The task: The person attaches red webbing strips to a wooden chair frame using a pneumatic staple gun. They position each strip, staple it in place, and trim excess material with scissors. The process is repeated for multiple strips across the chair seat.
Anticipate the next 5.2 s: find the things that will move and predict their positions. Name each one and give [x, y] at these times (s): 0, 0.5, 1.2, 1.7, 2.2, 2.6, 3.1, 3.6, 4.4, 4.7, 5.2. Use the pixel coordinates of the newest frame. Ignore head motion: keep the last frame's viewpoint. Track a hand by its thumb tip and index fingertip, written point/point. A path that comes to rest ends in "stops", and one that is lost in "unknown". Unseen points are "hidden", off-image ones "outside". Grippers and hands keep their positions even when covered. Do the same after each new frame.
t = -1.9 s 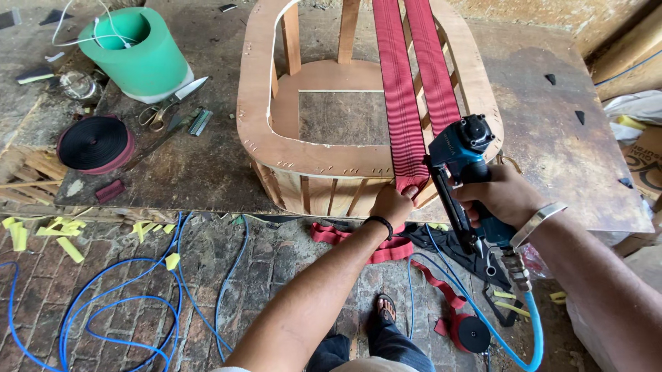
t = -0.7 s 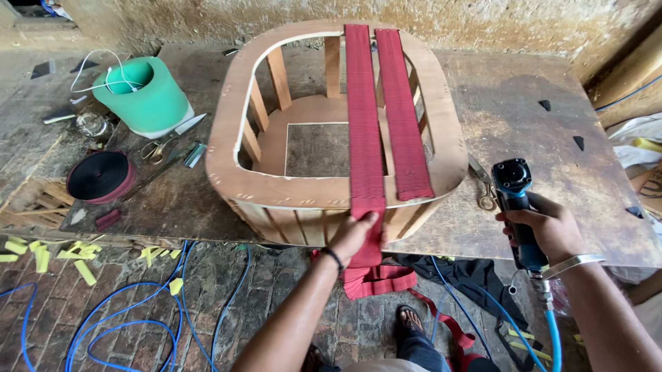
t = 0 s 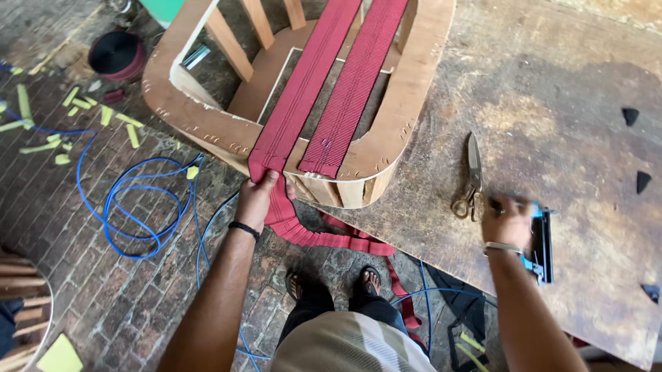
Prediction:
blue pneumatic staple gun: [530, 236] [502, 227] stops
large brass-handled scissors: [472, 181] [462, 182] [342, 179] [310, 175] [361, 104] [386, 51] [408, 59] stops
red webbing strip: [305, 83] [318, 52] [327, 47] [326, 46] [341, 40] stops
red webbing strip: hidden hidden hidden hidden [252, 212] [235, 185] [224, 194] [170, 254] [61, 190] [71, 185] [102, 187]
left hand: [276, 168]/[284, 176] [272, 178]/[274, 175] [265, 185]/[270, 180] [268, 187]/[273, 185] [237, 186]/[253, 198] [215, 164]/[226, 182] [165, 144]/[193, 135] [141, 198]/[165, 194] outside outside [93, 158]/[108, 161]
right hand: [491, 209]/[496, 198] [451, 191]/[452, 199] [377, 178]/[404, 196] [337, 177]/[368, 188] [384, 138]/[395, 140] [401, 95]/[410, 75] [269, 250]/[266, 227] [224, 276]/[238, 281] [250, 297]/[260, 286] [163, 251]/[172, 243] [186, 216]/[193, 210]

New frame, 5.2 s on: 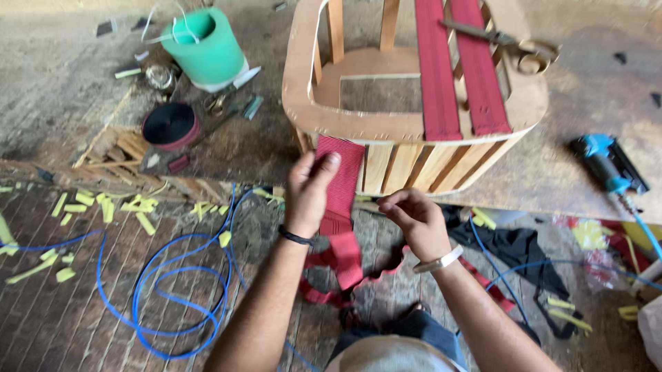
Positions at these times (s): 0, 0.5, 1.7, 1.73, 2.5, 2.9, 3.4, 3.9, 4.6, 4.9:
blue pneumatic staple gun: [607, 163] [607, 163] [607, 163] [607, 163] [591, 170] [625, 123] outside outside outside outside
red webbing strip: [337, 186] [439, 101] [457, 79] [459, 81] [455, 100] [436, 21] [393, 43] [391, 24] stops
left hand: [333, 157]/[337, 160] [417, 73]/[402, 70] [452, 47]/[449, 48] [453, 48]/[450, 49] [420, 61]/[415, 65] outside outside outside outside outside
right hand: [387, 207]/[389, 201] [440, 96]/[443, 71] [570, 72]/[566, 71] [582, 84]/[578, 86] [574, 187]/[599, 179] [605, 139]/[614, 131] outside outside outside outside

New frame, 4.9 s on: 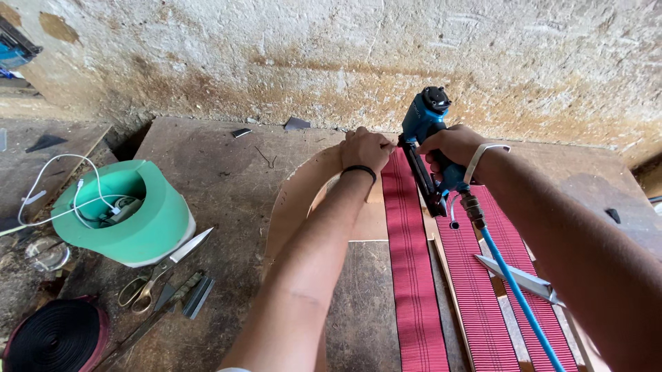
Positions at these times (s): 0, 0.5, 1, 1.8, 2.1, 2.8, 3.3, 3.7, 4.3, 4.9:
blue pneumatic staple gun: [431, 148] [418, 146] [436, 153] outside outside outside outside outside [557, 347] outside
red webbing strip: [411, 258] [412, 258] [418, 261] [424, 327] [445, 359] [469, 356] outside outside [434, 343] [432, 334]
left hand: [394, 148]/[387, 147] [383, 155]/[365, 130] [362, 139]/[360, 127] [440, 281]/[435, 275] [449, 313]/[465, 306] outside outside outside outside outside
right hand: [420, 150]/[427, 156] [408, 148]/[416, 155] [419, 149]/[423, 155] outside outside outside outside outside outside/[571, 346] outside

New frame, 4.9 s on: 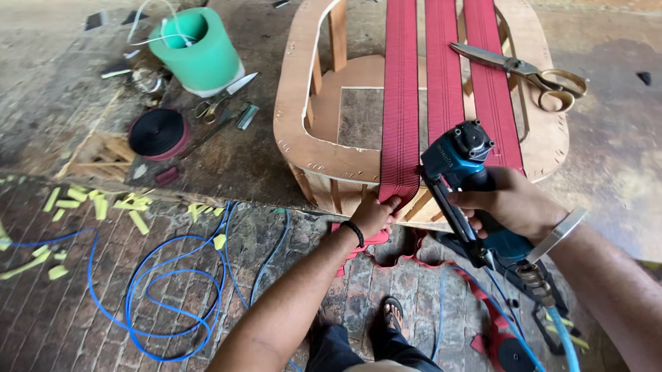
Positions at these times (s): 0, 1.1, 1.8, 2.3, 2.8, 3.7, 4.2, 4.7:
blue pneumatic staple gun: [471, 191] [458, 195] [487, 129] stops
large brass-handled scissors: [519, 68] [519, 68] [525, 69] [524, 81] [488, 219] [460, 208] [447, 218] [446, 225]
left hand: [399, 198]/[402, 197] [406, 202]/[403, 221] [408, 199]/[414, 200] [412, 211]/[408, 216] [398, 206]/[399, 205] [397, 212]/[397, 207] [400, 218]/[399, 214] [400, 230]/[399, 226]
right hand: [452, 202]/[465, 208] [435, 197]/[444, 206] [537, 107]/[538, 95] [542, 110]/[552, 117] [526, 214]/[548, 240] [509, 189]/[521, 223] [499, 206]/[506, 232] [487, 233]/[495, 245]

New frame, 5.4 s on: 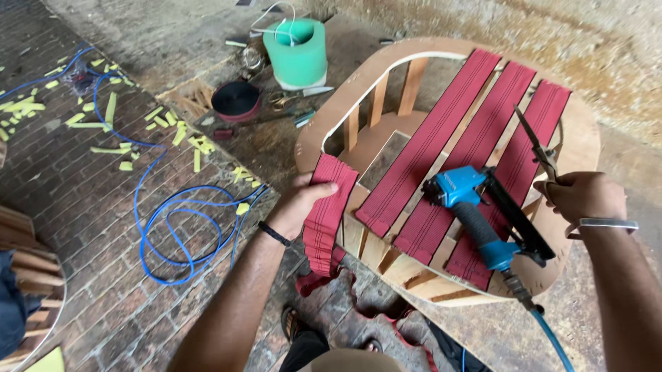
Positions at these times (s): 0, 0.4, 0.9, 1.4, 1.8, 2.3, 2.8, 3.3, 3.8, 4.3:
blue pneumatic staple gun: [481, 215] [481, 215] [481, 215] [481, 215] [481, 215] [481, 215] [481, 215] [493, 196] [468, 7] [473, 13]
large brass-handled scissors: [542, 157] [532, 141] [562, 154] stops
red webbing strip: [327, 212] [329, 102] [405, 82] [416, 115] [419, 99] [415, 94] [414, 93] [412, 92] stops
left hand: [332, 185]/[340, 180] [368, 66]/[369, 61] [459, 6]/[459, 10] [457, 46]/[454, 41] [454, 45]/[459, 39] [450, 41]/[452, 38] [451, 37]/[448, 36] stops
right hand: [536, 186]/[550, 195] [523, 176]/[539, 173] [406, 97]/[427, 103] [456, 61]/[471, 58] [463, 45]/[467, 34] [461, 40]/[471, 46] [489, 183]/[516, 188] [484, 232]/[510, 218] [464, 18]/[465, 28] [468, 24]/[467, 32]

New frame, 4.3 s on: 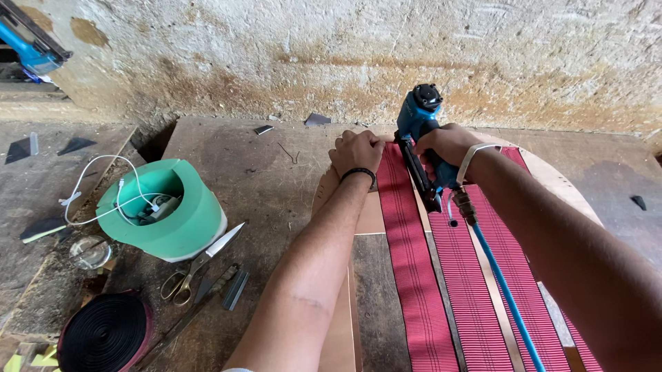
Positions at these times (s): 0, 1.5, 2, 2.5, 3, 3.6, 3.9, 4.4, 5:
blue pneumatic staple gun: [428, 145] [503, 218] [550, 336] stops
red webbing strip: [410, 258] [414, 266] [426, 300] outside outside outside outside outside [401, 333]
left hand: [383, 144]/[374, 145] [354, 124]/[354, 123] [417, 261]/[393, 239] [451, 371]/[469, 367] [424, 340]/[447, 357] outside outside outside outside
right hand: [418, 149]/[422, 158] [486, 240]/[495, 199] outside outside outside outside outside outside outside

